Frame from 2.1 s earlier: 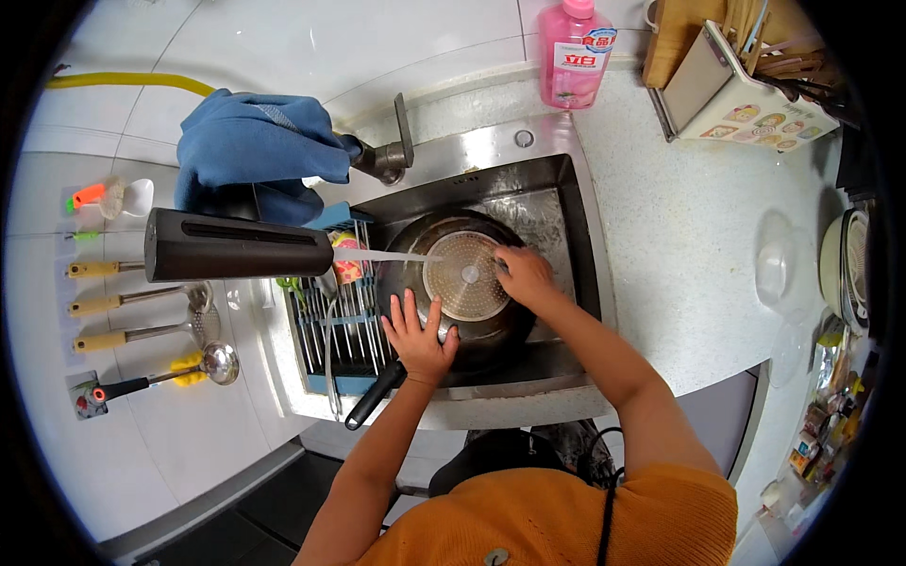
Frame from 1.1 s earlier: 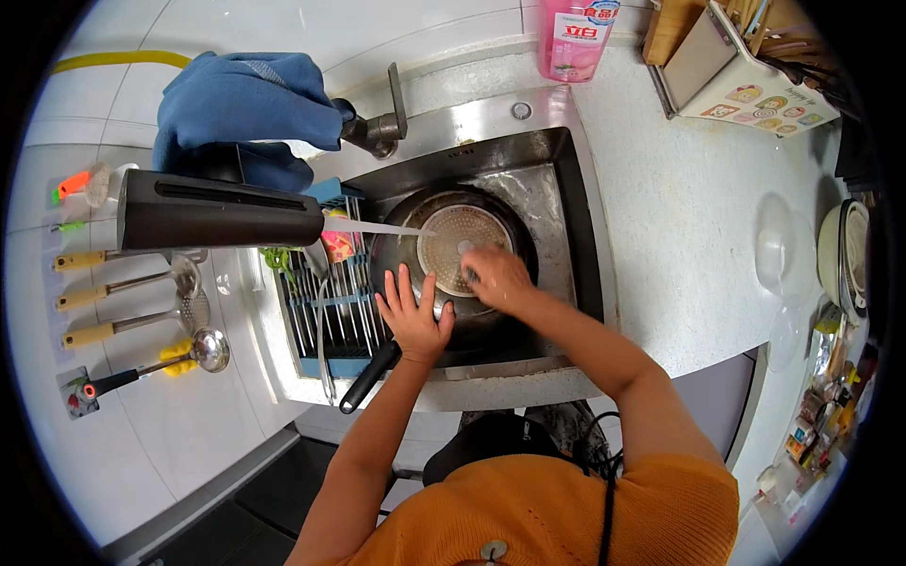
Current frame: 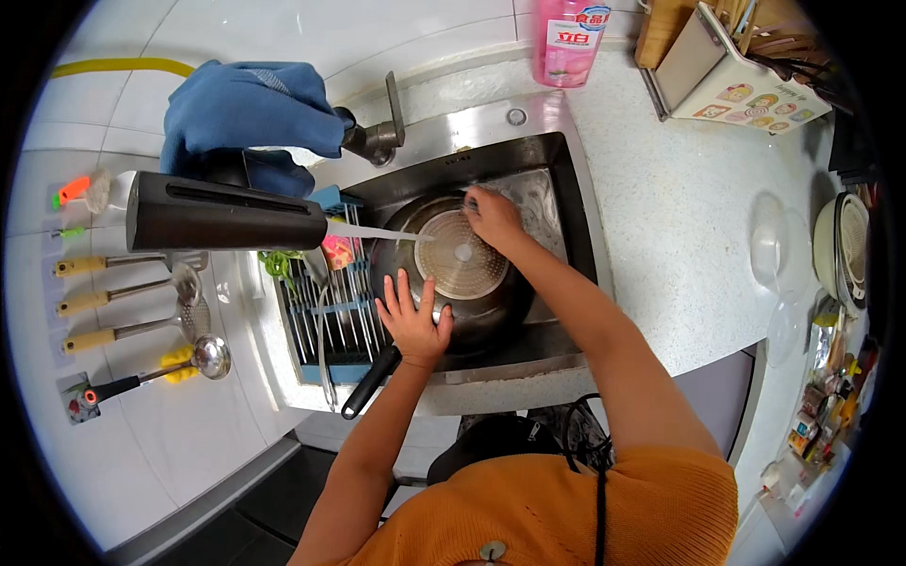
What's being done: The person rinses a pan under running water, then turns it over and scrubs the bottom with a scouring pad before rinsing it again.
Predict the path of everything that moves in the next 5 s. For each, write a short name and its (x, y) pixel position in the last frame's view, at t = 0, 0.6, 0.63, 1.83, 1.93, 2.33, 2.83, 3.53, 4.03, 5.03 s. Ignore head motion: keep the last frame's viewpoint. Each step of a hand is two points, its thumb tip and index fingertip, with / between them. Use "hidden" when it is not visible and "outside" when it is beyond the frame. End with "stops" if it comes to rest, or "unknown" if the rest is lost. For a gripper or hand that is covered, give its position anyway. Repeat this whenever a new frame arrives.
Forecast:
dark scouring pad: (471, 205) (526, 244) (526, 242) (521, 267) (526, 261) (513, 257) (519, 254) (510, 269) (508, 277) (503, 260)
left hand: (446, 307)/(429, 277) (434, 306)/(426, 277) (435, 305)/(427, 277) (433, 304)/(425, 277) (433, 303)/(426, 275) (435, 305)/(429, 277) (431, 296)/(422, 269) unknown
right hand: (468, 213)/(472, 204) (515, 250)/(518, 244) (521, 243)/(523, 237) (513, 267)/(520, 262) (519, 262)/(526, 259) (514, 263)/(516, 258) (511, 254)/(519, 247) (506, 269)/(508, 266) (502, 278)/(505, 273) (498, 260)/(502, 252)

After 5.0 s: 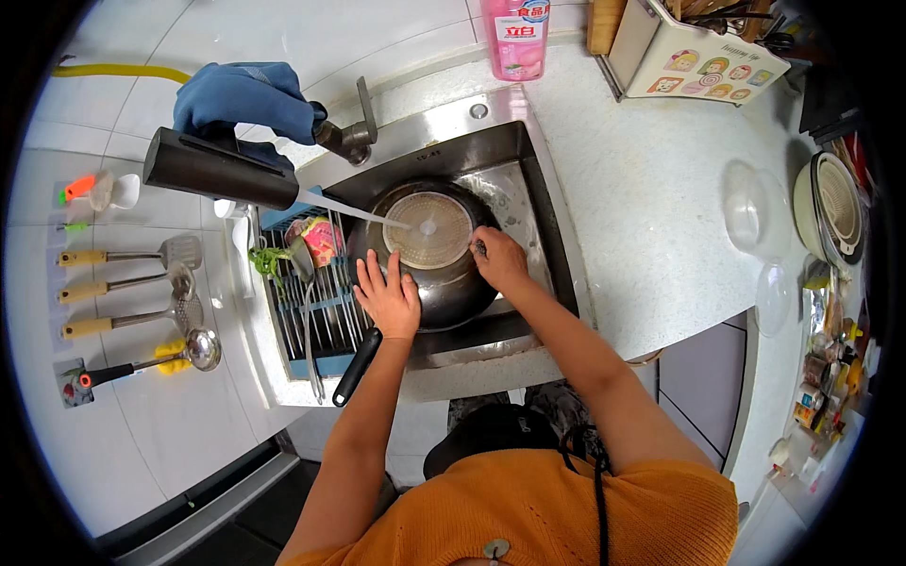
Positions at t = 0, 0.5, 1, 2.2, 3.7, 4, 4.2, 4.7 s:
dark scouring pad: (478, 248) (486, 238) (457, 278) (472, 240) (466, 280) (473, 280) (492, 250) (468, 285)
right hand: (474, 248)/(477, 241) (478, 239)/(482, 234) (461, 277)/(455, 273) (473, 243)/(470, 232) (466, 274)/(468, 269) (469, 270)/(474, 266) (482, 249)/(488, 245) (467, 272)/(471, 267)

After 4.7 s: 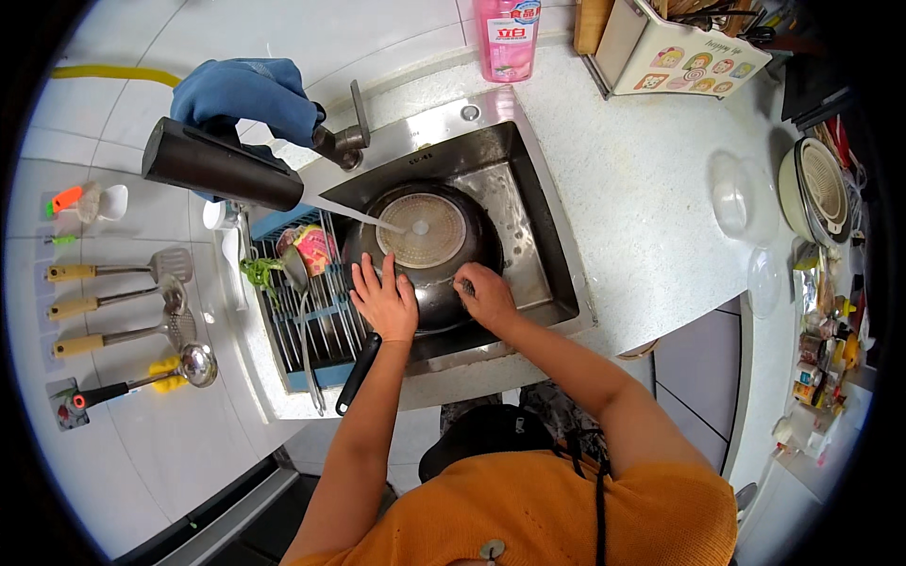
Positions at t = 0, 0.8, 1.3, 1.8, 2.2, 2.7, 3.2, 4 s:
dark scouring pad: (466, 286) (480, 226) (466, 260) (462, 258) (455, 272) (475, 240) (451, 256) (488, 216)
right hand: (464, 273)/(467, 267) (477, 227)/(480, 223) (465, 253)/(467, 249) (455, 255)/(462, 253) (449, 262)/(456, 260) (463, 248)/(466, 245) (446, 261)/(446, 254) (473, 224)/(477, 218)

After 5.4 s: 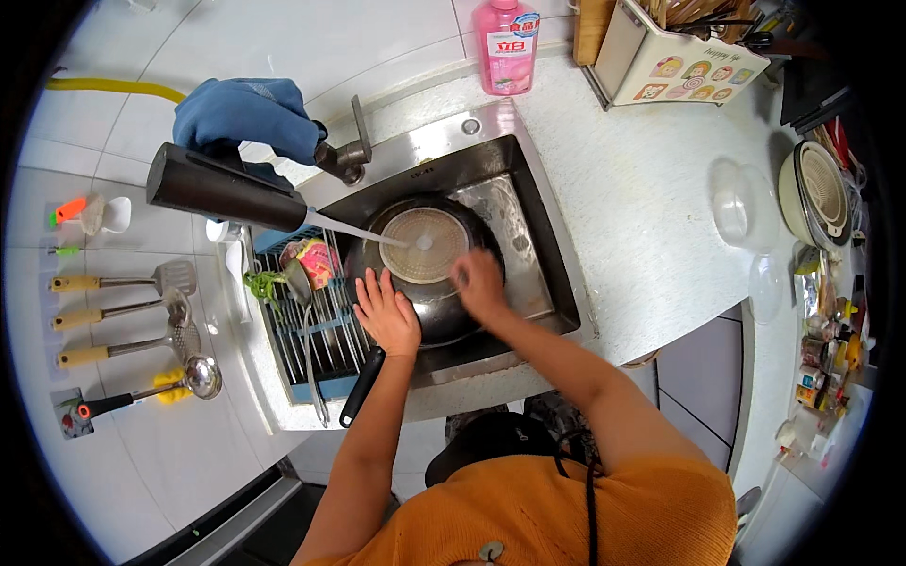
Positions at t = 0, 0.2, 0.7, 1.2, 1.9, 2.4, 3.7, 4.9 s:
black wok with handle: (423, 269) (424, 268) (424, 268) (424, 266) (422, 267) (438, 262) (442, 266) (457, 284)
dark scouring pad: (462, 276) (473, 266) (484, 202) (478, 202) (450, 200) (474, 189) hidden (577, 240)
left hand: (401, 293)/(385, 269) (402, 296)/(386, 271) (402, 299)/(386, 275) (405, 300)/(387, 275) (406, 299)/(390, 275) (423, 296)/(408, 268) (424, 292)/(408, 265) (429, 372)/(421, 364)
right hand: (454, 270)/(460, 266) (457, 266)/(466, 263) (467, 208)/(474, 210) (460, 209)/(470, 208) (438, 212)/(446, 203) (460, 197)/(469, 196) (392, 237)/(396, 228) (562, 226)/(559, 226)

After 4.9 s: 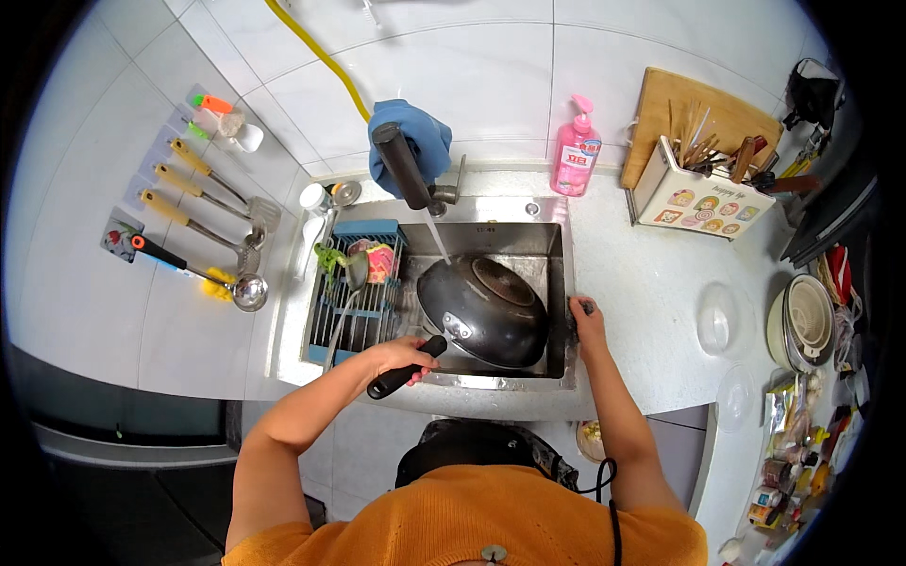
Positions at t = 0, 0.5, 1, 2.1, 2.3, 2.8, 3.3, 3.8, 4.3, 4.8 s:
black wok with handle: (483, 308) (450, 299) (378, 281) (292, 289) (309, 307) (318, 313) (351, 319) (360, 329) (357, 334) (380, 333)
dark scouring pad: (580, 314) (572, 327) (548, 319) hidden hidden hidden hidden hidden hidden hidden
left hand: (437, 366)/(431, 360) (396, 385)/(395, 386) (330, 382)/(341, 386) (265, 416)/(269, 410) (287, 425)/(288, 418) (300, 436)/(298, 429) (324, 436)/(321, 434) (339, 442)/(336, 441) (344, 445)/(341, 443) (345, 435)/(341, 432)
right hand: (572, 299)/(569, 301) (576, 300)/(571, 304) (547, 291)/(545, 297) (455, 273)/(451, 272) (463, 255)/(458, 256) (437, 218)/(440, 238) (470, 211)/(475, 206) (448, 188)/(458, 178) (445, 191)/(455, 170) (513, 248)/(523, 227)

